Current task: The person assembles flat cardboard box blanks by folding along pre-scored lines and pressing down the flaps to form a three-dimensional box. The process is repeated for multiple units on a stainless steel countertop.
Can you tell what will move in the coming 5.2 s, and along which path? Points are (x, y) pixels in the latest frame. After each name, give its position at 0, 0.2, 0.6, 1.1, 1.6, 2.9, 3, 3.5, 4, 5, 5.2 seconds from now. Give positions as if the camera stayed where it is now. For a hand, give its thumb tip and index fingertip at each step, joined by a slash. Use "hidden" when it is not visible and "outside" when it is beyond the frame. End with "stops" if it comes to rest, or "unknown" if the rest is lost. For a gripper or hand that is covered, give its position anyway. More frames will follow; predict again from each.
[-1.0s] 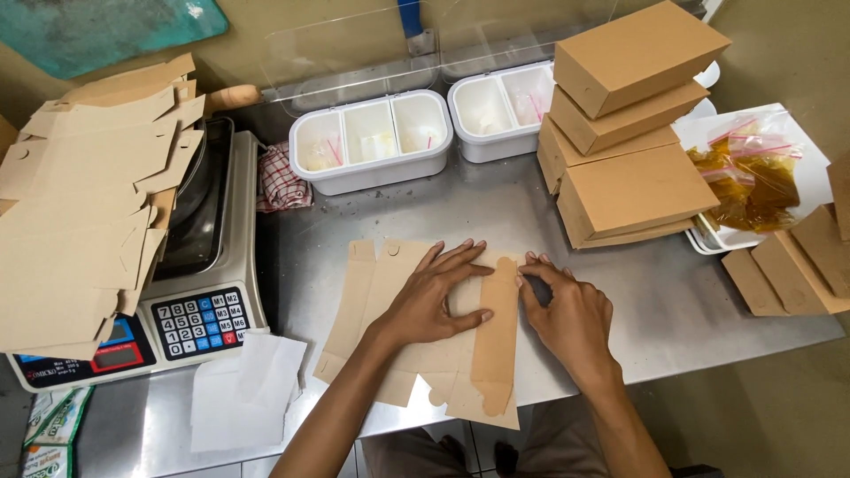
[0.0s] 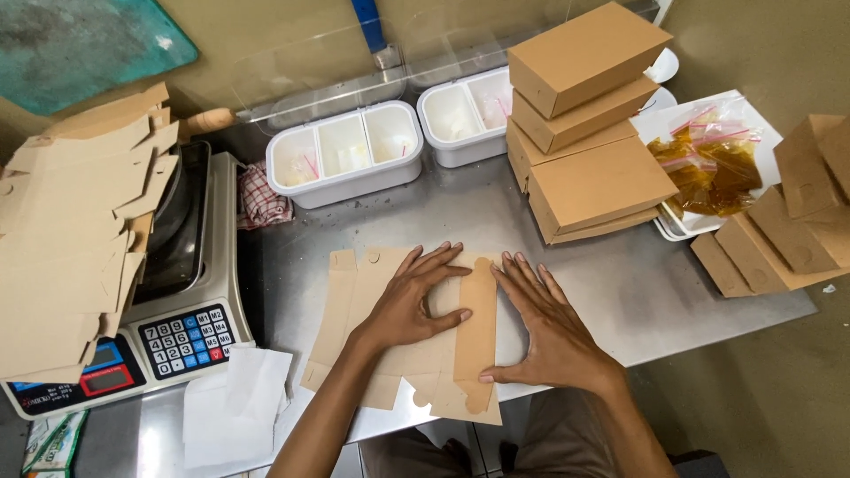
right hand: (481, 385)/(494, 270) (484, 379)/(493, 272) (489, 351)/(494, 270) (500, 290)/(501, 263) (499, 291)/(500, 262) (499, 324)/(500, 261) (498, 312)/(499, 260) (499, 287)/(495, 259) (494, 325)/(495, 263) (495, 303)/(497, 265) (495, 283)/(495, 265)

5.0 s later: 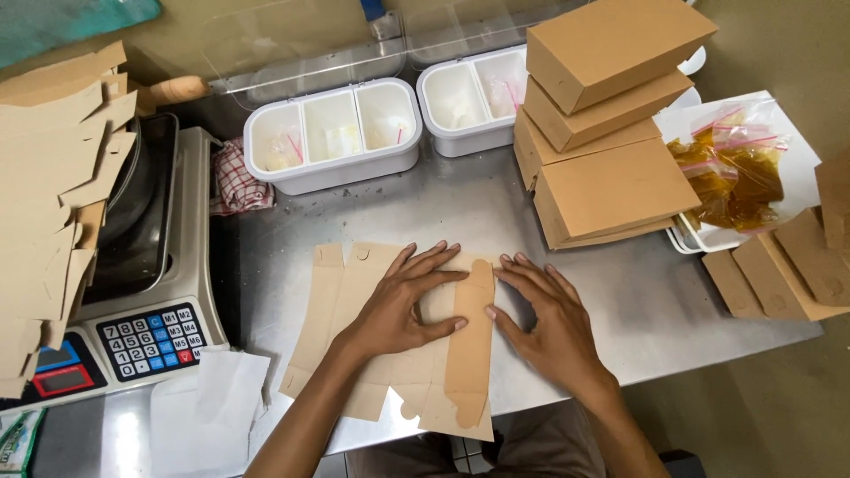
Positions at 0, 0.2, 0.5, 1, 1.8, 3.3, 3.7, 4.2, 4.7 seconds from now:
flat brown cardboard box blank: (396, 340) (397, 340) (396, 342) (394, 345) (396, 341) (395, 344) (398, 351) (419, 356) (467, 338)
left hand: (464, 327)/(469, 279) (462, 329)/(469, 279) (461, 330)/(469, 280) (461, 331)/(465, 282) (463, 327)/(469, 279) (421, 278)/(411, 235) (438, 311)/(419, 242) (407, 338)/(393, 273) (345, 331)/(357, 338)
right hand: (492, 312)/(496, 271) (493, 290)/(493, 269) (495, 294)/(492, 271) (482, 356)/(493, 275) (490, 327)/(499, 271) (463, 355)/(488, 272) (464, 368)/(498, 274) (532, 327)/(514, 250) (581, 342)/(565, 363)

